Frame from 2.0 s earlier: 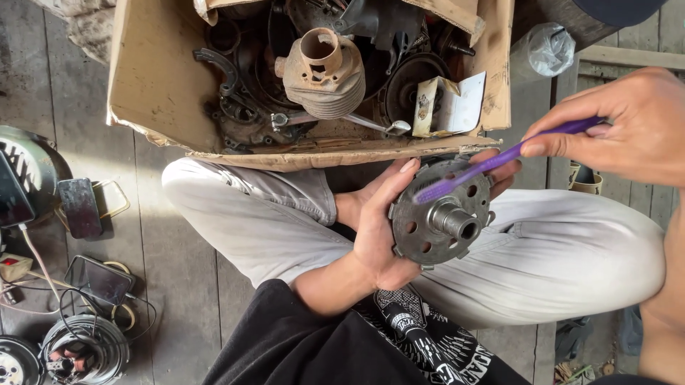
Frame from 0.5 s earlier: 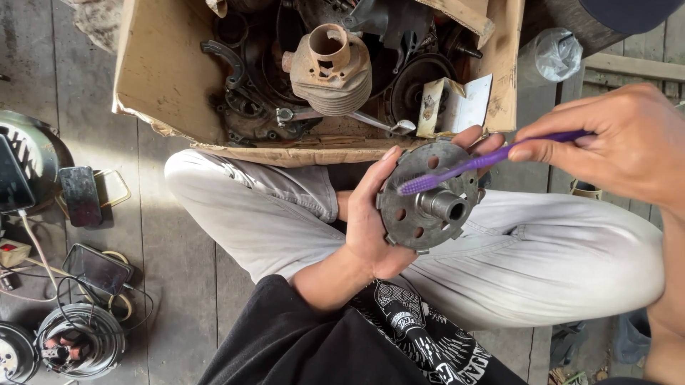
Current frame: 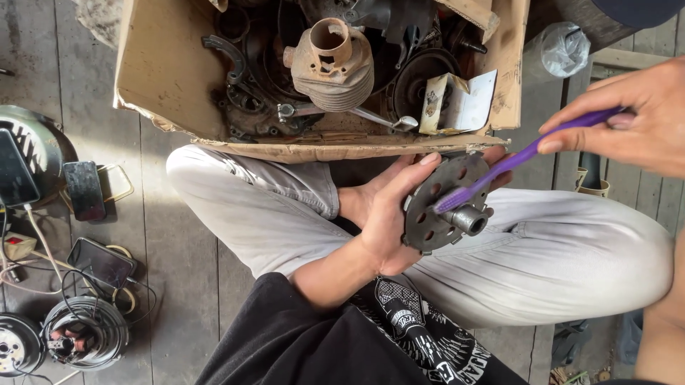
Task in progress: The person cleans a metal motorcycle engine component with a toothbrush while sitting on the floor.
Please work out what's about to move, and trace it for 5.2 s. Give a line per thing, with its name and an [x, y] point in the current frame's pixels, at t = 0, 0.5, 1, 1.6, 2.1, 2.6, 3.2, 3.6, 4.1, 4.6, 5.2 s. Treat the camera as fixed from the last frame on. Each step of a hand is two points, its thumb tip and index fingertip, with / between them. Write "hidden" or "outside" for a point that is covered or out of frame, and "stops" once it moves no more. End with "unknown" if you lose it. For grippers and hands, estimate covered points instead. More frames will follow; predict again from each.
round metal clutch plate with holes: [447, 203] [388, 162] [371, 173] [389, 170] [387, 175] [367, 173] [380, 174] stops
purple toothbrush: [522, 154] [528, 133] [427, 179] [478, 158] [488, 157] [465, 193] [471, 183] [502, 155] [511, 161] [523, 138] [503, 145]
left hand: [432, 157]/[496, 154] [338, 127]/[403, 91] [304, 156]/[363, 87] [332, 146]/[403, 91] [325, 152]/[396, 92] [303, 165]/[360, 87] [314, 159]/[384, 91] [311, 157]/[386, 90] [318, 151]/[398, 94] [325, 139]/[408, 93] [320, 142]/[402, 97]
right hand: [547, 153]/[545, 143] [584, 119]/[590, 109] [475, 174]/[477, 182] [513, 150]/[512, 146] [517, 152]/[511, 150] [510, 179]/[500, 174] [519, 163]/[505, 163] [543, 151]/[533, 147] [545, 158]/[535, 158] [554, 149]/[552, 155] [543, 149]/[548, 166]

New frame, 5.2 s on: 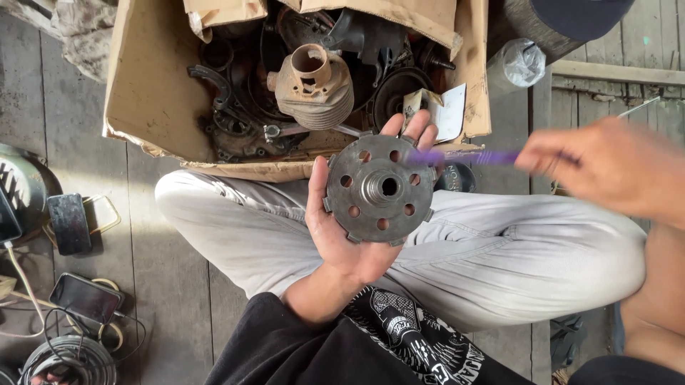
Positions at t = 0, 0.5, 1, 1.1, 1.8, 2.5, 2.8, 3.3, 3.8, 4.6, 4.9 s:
round metal clutch plate with holes: [380, 189] [377, 183] [373, 180] [375, 181] [382, 179] [381, 181] [374, 191] [347, 193] [353, 199] [364, 195] [362, 187]
purple toothbrush: [492, 157] [495, 139] [482, 177] [489, 145] [483, 202] [498, 149] [493, 156] [504, 165] [514, 196] [494, 176] [484, 196]
left hand: [322, 158]/[397, 114] [320, 151]/[394, 110] [317, 149]/[388, 106] [317, 150]/[388, 107] [327, 148]/[395, 109] [325, 151]/[394, 109] [314, 164]/[386, 117] [276, 172]/[361, 111] [283, 176]/[368, 118] [295, 174]/[373, 114] [297, 166]/[373, 108]
right hand: [529, 160]/[536, 176] [529, 153]/[534, 168] [519, 171]/[522, 185] [528, 157]/[525, 170] [525, 184]/[517, 194] [534, 165]/[529, 174] [527, 171]/[521, 174] [540, 170]/[531, 162] [549, 188]/[535, 182] [526, 176]/[517, 173] [521, 191]/[510, 185]

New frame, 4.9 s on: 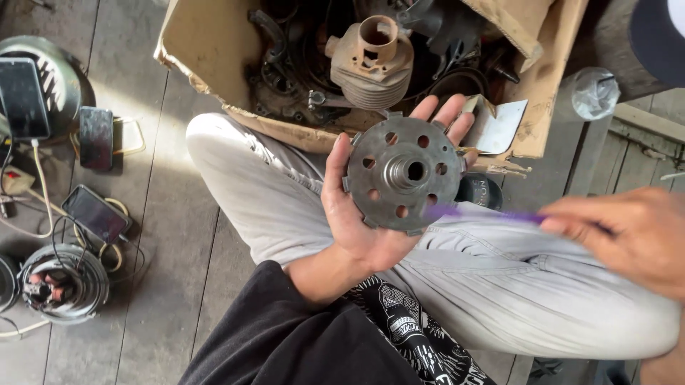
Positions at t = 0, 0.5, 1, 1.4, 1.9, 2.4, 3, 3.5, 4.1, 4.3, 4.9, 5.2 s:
purple toothbrush: [517, 216] [533, 182] [511, 223] [543, 184] [503, 230] [501, 174] [500, 166] [478, 206] [504, 183] [519, 169] [512, 218] [503, 222]
left hand: [346, 135]/[433, 95] [347, 135]/[429, 98] [344, 138]/[429, 100] [345, 137]/[433, 101] [349, 136]/[434, 103] [338, 132]/[421, 98] [344, 136]/[422, 110] [343, 132]/[426, 106] [355, 135]/[435, 111] [360, 135]/[442, 110] [370, 134]/[447, 112] [366, 136]/[444, 111]
right hand: [558, 219]/[547, 210] [567, 202]/[557, 202] [554, 229]/[545, 221] [567, 207]/[555, 201] [549, 232]/[541, 224] [549, 187]/[540, 194] [538, 180]/[527, 184] [526, 204]/[515, 204] [550, 195]/[539, 194] [561, 187]/[550, 189] [550, 225]/[536, 224] [550, 219]/[535, 214]

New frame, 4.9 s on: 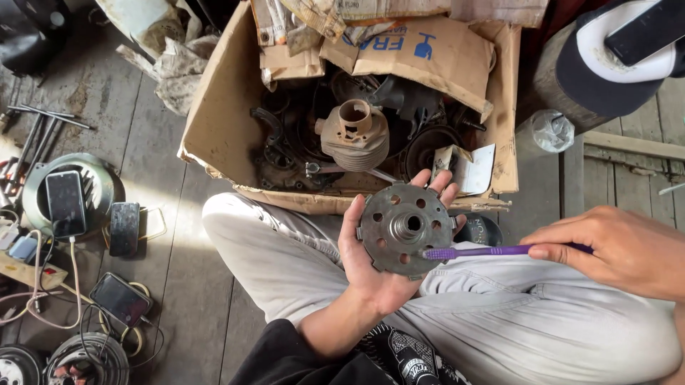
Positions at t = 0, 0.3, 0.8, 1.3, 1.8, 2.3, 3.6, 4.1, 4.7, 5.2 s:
round metal clutch plate with holes: [406, 230] [402, 230] [405, 232] [403, 234] [416, 235] [416, 238] [435, 246] [411, 239] [422, 246] [400, 237]
purple toothbrush: [506, 250] [498, 255] [508, 243] [509, 209] [524, 241] [522, 260] [547, 213] [538, 224] [513, 220] [504, 255]
left hand: [362, 196]/[424, 170] [358, 198]/[421, 169] [359, 203]/[425, 171] [356, 205]/[423, 171] [370, 202]/[438, 174] [371, 206]/[438, 178] [391, 210]/[465, 194] [364, 208]/[437, 177] [372, 213]/[446, 184] [352, 207]/[424, 177]
right hand: [541, 254]/[530, 253] [540, 247]/[527, 244] [552, 244]/[536, 248] [551, 222]/[541, 228] [557, 249]/[548, 246] [565, 252]/[554, 250] [580, 224]/[576, 218] [575, 231]/[570, 222] [558, 228]/[557, 224] [557, 253]/[544, 253]

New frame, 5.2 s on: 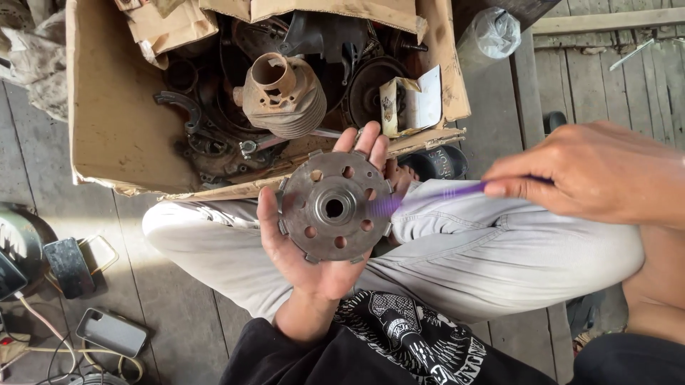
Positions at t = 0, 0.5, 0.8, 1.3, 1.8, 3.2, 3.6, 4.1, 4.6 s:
purple toothbrush: [455, 191] [454, 157] [455, 173] [450, 171] [449, 209] [450, 201] [452, 169] [452, 161] [447, 182]
right hand: [505, 179]/[493, 180] [504, 161]/[497, 162] [506, 172]/[500, 172] [501, 170]/[494, 175] [500, 189]/[492, 193] [501, 184]/[492, 186] [505, 167]/[497, 169] [507, 159]/[496, 167] [499, 173]/[492, 179]

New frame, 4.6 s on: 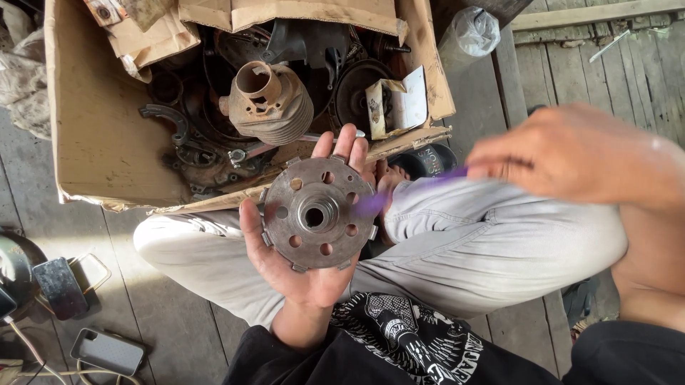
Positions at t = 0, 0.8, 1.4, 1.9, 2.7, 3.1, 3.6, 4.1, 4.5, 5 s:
round metal clutch plate with holes: [318, 214] [317, 211] [315, 213] [318, 212] [339, 214] [337, 215] [366, 223] [346, 214] [303, 198] [311, 201]
purple toothbrush: [437, 180] [435, 195] [439, 167] [435, 170] [444, 151] [448, 155] [432, 156] [435, 146] [430, 184] [428, 149]
left hand: [247, 201]/[326, 134] [245, 199]/[325, 133] [242, 201]/[323, 132] [246, 198]/[325, 131] [270, 206]/[349, 137] [266, 212]/[346, 135] [308, 207]/[386, 147] [282, 199]/[362, 138] [233, 192]/[310, 120] [239, 192]/[315, 122]
right hand: [487, 169]/[480, 175] [482, 180]/[474, 180] [491, 156]/[477, 167] [477, 166]/[475, 173] [487, 148]/[490, 146] [488, 151]/[497, 150] [473, 151]/[479, 144] [478, 145]/[476, 138] [473, 169]/[479, 178] [468, 149]/[480, 161]

